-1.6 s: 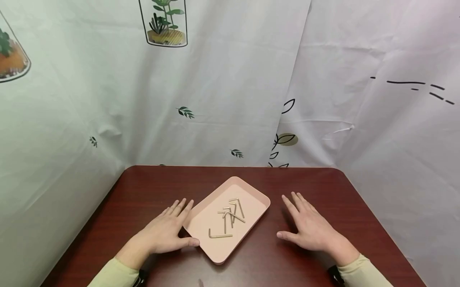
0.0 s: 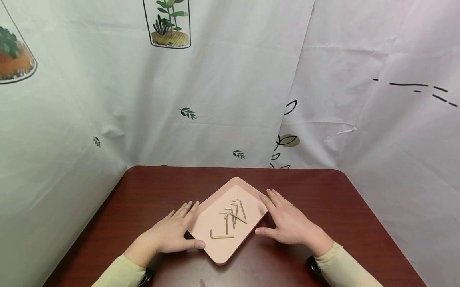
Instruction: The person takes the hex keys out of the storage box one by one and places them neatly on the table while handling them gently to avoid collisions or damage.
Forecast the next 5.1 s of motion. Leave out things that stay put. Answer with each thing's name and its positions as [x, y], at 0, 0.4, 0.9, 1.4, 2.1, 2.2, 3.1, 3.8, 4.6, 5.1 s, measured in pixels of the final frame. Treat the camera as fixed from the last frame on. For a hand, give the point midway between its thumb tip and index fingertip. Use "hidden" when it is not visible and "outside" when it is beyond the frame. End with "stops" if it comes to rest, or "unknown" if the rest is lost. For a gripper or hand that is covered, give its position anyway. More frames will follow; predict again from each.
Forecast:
right hand: [256, 213] [250, 213] [243, 212] [238, 210] [239, 207] [240, 208] [241, 211] stops

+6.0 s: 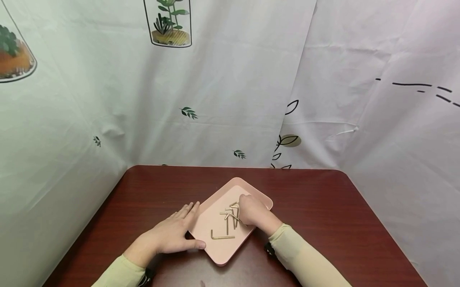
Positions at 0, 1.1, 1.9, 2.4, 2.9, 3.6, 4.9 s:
metal L-shaped hex key: [238, 205] [240, 204] [248, 197] [253, 195] [258, 194] [270, 194] [287, 196]
right hand: [242, 213] [244, 213] [251, 207] [256, 205] [260, 203] [271, 203] [289, 207]

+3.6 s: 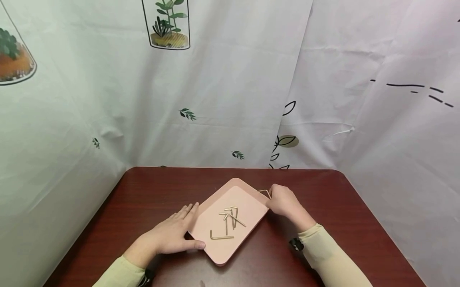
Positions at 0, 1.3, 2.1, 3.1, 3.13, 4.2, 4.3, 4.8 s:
metal L-shaped hex key: [268, 194] [285, 196] [290, 198] stops
right hand: [270, 203] [288, 207] [293, 208] [292, 210] stops

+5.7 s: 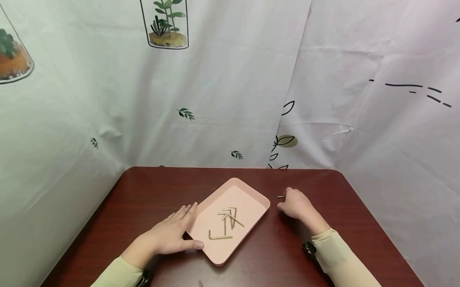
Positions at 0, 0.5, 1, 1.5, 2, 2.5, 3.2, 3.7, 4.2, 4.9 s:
right hand: [283, 205] [273, 200] [261, 200] [253, 202] [245, 205] [241, 208] [239, 213] [236, 213] [235, 216] [234, 218]

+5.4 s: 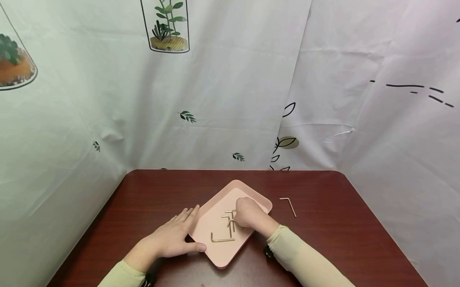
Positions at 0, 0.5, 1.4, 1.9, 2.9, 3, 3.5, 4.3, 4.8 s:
metal L-shaped hex key: [236, 214] [236, 213] [239, 212] [240, 210] [244, 205] [244, 205] [248, 203] [256, 201] [261, 200]
right hand: [238, 218] [239, 218] [239, 217] [241, 215] [246, 211] [246, 210] [250, 208] [258, 207] [262, 206]

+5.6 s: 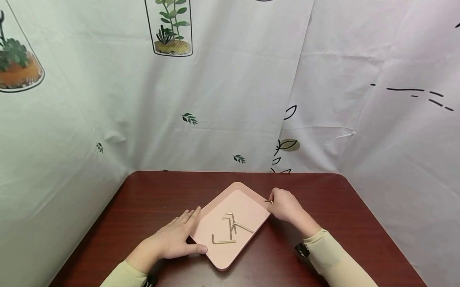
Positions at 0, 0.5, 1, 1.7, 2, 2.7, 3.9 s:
metal L-shaped hex key: [270, 201] [274, 200] [278, 200] [287, 200] [290, 200] [297, 202] [301, 203]
right hand: [269, 206] [274, 206] [279, 206] [288, 206] [291, 206] [298, 207] [301, 208]

